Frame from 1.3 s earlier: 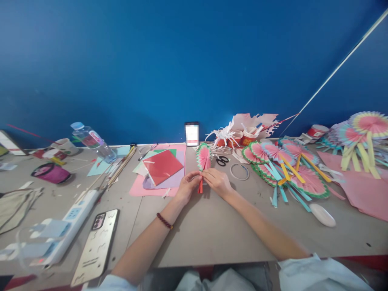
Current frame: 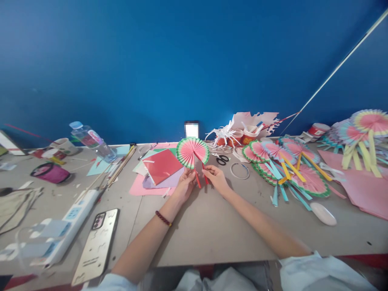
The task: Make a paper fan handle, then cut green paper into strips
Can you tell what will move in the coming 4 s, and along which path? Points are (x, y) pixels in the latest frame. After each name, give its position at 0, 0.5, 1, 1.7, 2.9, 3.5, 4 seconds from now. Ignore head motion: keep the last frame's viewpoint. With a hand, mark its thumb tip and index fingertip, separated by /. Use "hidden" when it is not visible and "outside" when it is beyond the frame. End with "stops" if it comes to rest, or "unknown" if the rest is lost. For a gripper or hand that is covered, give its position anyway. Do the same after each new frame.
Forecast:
pink and green paper fan with red handles: (193, 155) (187, 158) (190, 157) (182, 162) (189, 164) (191, 164) (193, 164)
right hand: (202, 170)/(203, 171) (200, 173)/(196, 173) (201, 176)/(194, 176) (200, 179)/(195, 175) (202, 173)/(200, 174) (204, 171)/(202, 172) (207, 171)/(203, 174)

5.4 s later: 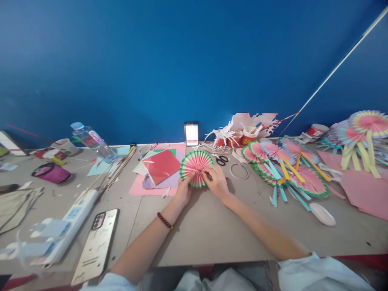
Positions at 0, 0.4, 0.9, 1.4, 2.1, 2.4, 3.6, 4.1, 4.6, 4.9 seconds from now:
pink and green paper fan with red handles: (197, 169) (192, 166) (191, 165) (190, 166) (193, 168) (193, 169) (195, 166) (193, 167) (198, 163) (217, 152)
left hand: (196, 172)/(195, 170) (190, 169)/(190, 167) (189, 168)/(190, 167) (188, 168)/(189, 167) (183, 167)/(185, 167) (182, 166)/(185, 165) (190, 169)/(188, 168) (185, 166)/(186, 170) (193, 171)/(193, 172) (192, 172)/(198, 174)
right hand: (204, 172)/(201, 174) (204, 173)/(202, 171) (203, 171)/(202, 171) (203, 170)/(203, 171) (207, 169)/(207, 175) (207, 170)/(207, 175) (207, 171)/(207, 176) (205, 171)/(205, 176) (210, 167)/(211, 171) (211, 164)/(212, 169)

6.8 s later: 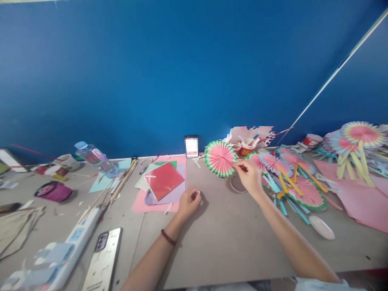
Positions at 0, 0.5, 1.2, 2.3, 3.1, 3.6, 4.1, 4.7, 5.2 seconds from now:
pink and green paper fan with red handles: (221, 159) (285, 164) (275, 162) stops
left hand: (199, 193)/(198, 198) (199, 196)/(200, 199) (199, 197)/(200, 200) (199, 191)/(200, 196) (180, 199)/(178, 194) (168, 195)/(169, 190) (182, 200)/(178, 195) (176, 196)/(175, 192) (173, 193)/(175, 192)
right hand: (234, 164)/(236, 169) (294, 169)/(295, 178) (286, 171)/(285, 173) (204, 190)/(202, 193) (218, 177)/(218, 183) (217, 178)/(216, 183) (221, 177)/(219, 180) (228, 175)/(225, 181) (196, 193)/(198, 194)

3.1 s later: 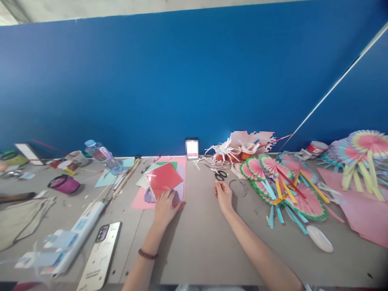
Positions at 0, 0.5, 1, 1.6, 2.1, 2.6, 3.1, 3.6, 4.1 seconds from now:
large pink paper sheet: (141, 200) (141, 200) (141, 200) (141, 200) (141, 200) (177, 195) (175, 193) (172, 191) (168, 198)
left hand: (179, 200)/(177, 194) (167, 194)/(168, 190) (180, 200)/(177, 195) (175, 196)/(174, 192) (172, 193)/(173, 192) (171, 194)/(175, 192) (169, 194)/(173, 192) (164, 191)/(168, 190) (161, 190)/(166, 190)
right hand: (216, 180)/(216, 186) (215, 181)/(215, 186) (219, 180)/(218, 183) (226, 179)/(223, 184) (194, 194)/(195, 196) (174, 191)/(178, 196) (175, 188)/(179, 192) (176, 183)/(181, 189) (173, 191)/(178, 196)

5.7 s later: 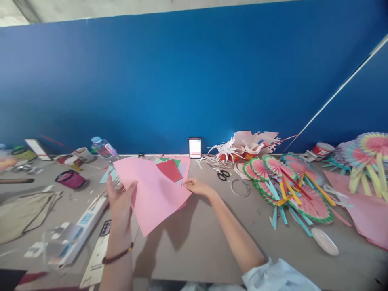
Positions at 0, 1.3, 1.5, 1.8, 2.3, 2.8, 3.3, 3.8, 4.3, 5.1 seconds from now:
large pink paper sheet: (154, 191) (204, 216) (208, 216) (207, 201) (203, 206) (200, 208) (202, 205) (200, 211) (193, 210) (203, 200)
left hand: (135, 181)/(113, 174) (194, 193)/(199, 184) (187, 183)/(190, 177) (187, 188)/(186, 184) (184, 189)/(184, 184) (183, 188)/(181, 182) (183, 188)/(181, 182) (182, 187)/(182, 184) (176, 186)/(180, 189) (185, 192)/(187, 188)

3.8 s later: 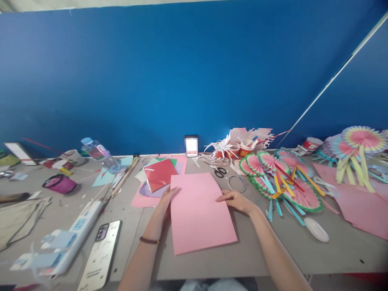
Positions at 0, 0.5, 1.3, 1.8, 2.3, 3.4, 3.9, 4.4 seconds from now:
large pink paper sheet: (199, 209) (192, 208) (202, 198) (202, 201) (198, 183) (201, 203) (206, 197) (199, 166)
left hand: (180, 187)/(180, 183) (174, 186)/(178, 188) (183, 191)/(185, 187) (185, 195)/(186, 192) (180, 192)/(182, 191) unknown
right hand: (219, 203)/(215, 202) (218, 218)/(207, 206) (218, 195)/(215, 189) (223, 195)/(216, 191) (221, 194)/(218, 197) (222, 186)/(220, 189) (216, 173)/(215, 170) (204, 175)/(205, 164)

